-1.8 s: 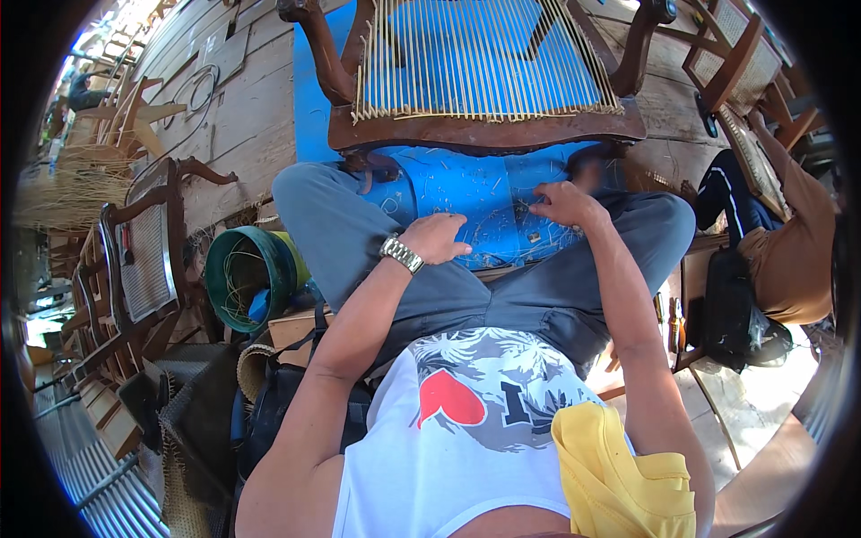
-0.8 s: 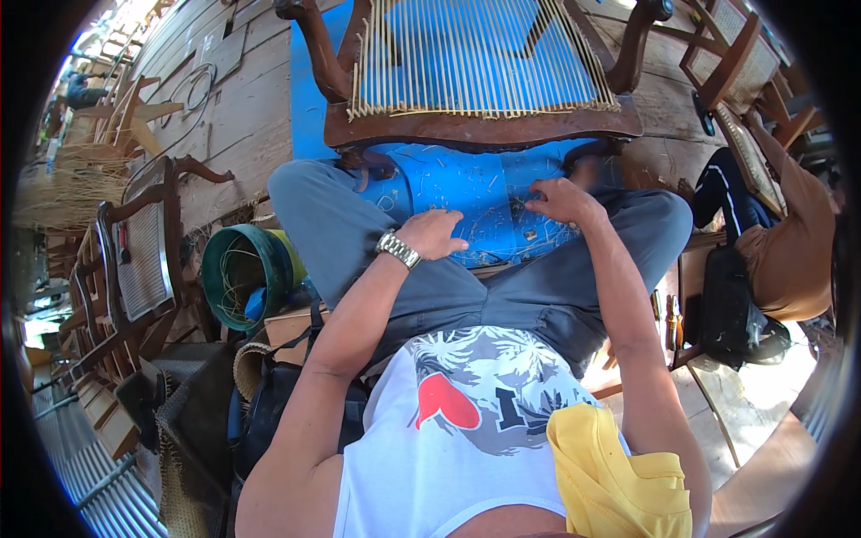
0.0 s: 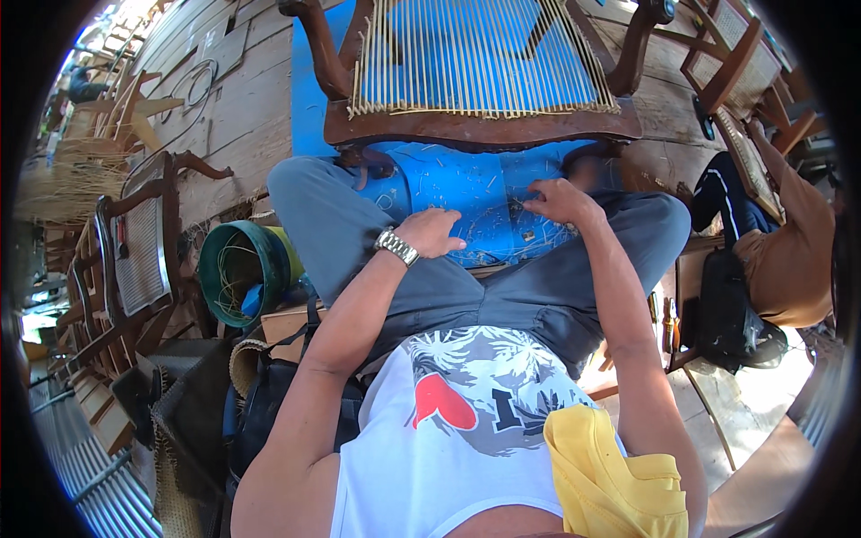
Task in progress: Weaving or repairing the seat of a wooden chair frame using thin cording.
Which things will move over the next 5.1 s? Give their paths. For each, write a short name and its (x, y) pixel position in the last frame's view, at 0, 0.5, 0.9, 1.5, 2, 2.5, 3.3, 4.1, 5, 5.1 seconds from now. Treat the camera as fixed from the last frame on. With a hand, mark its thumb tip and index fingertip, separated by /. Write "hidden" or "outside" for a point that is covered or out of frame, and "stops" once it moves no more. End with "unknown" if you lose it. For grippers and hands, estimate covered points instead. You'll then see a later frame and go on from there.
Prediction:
left hand: (460, 244)/(455, 214) (459, 244)/(454, 215) (459, 244)/(453, 217) (459, 242)/(453, 215) (459, 243)/(453, 217) (468, 240)/(460, 217) (478, 260)/(475, 239) (470, 251)/(463, 229) (473, 180)/(471, 142) (473, 180)/(471, 141)
right hand: (526, 205)/(531, 189) (525, 204)/(531, 188) (524, 203)/(529, 185) (524, 202)/(530, 184) (523, 199)/(526, 182) (493, 170)/(501, 127) (483, 190)/(496, 133) (486, 189)/(495, 131) (501, 190)/(499, 140) (501, 188)/(499, 152)

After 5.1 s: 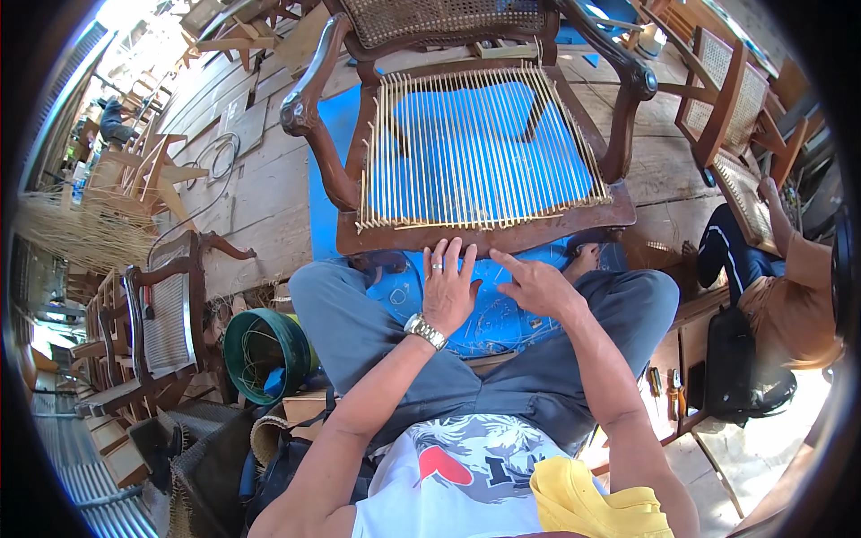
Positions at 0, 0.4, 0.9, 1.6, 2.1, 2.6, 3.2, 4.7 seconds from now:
left hand: (477, 281)/(473, 246) (482, 278)/(475, 244) (488, 270)/(478, 233) (481, 263)/(484, 230) (484, 268)/(478, 235) (476, 258)/(477, 222) stops
right hand: (503, 289)/(500, 253) (503, 304)/(512, 291) (503, 296)/(510, 282) (500, 267)/(507, 257) (501, 260)/(509, 254) (504, 256)/(509, 244) (512, 257)/(500, 219) (523, 257)/(526, 219)

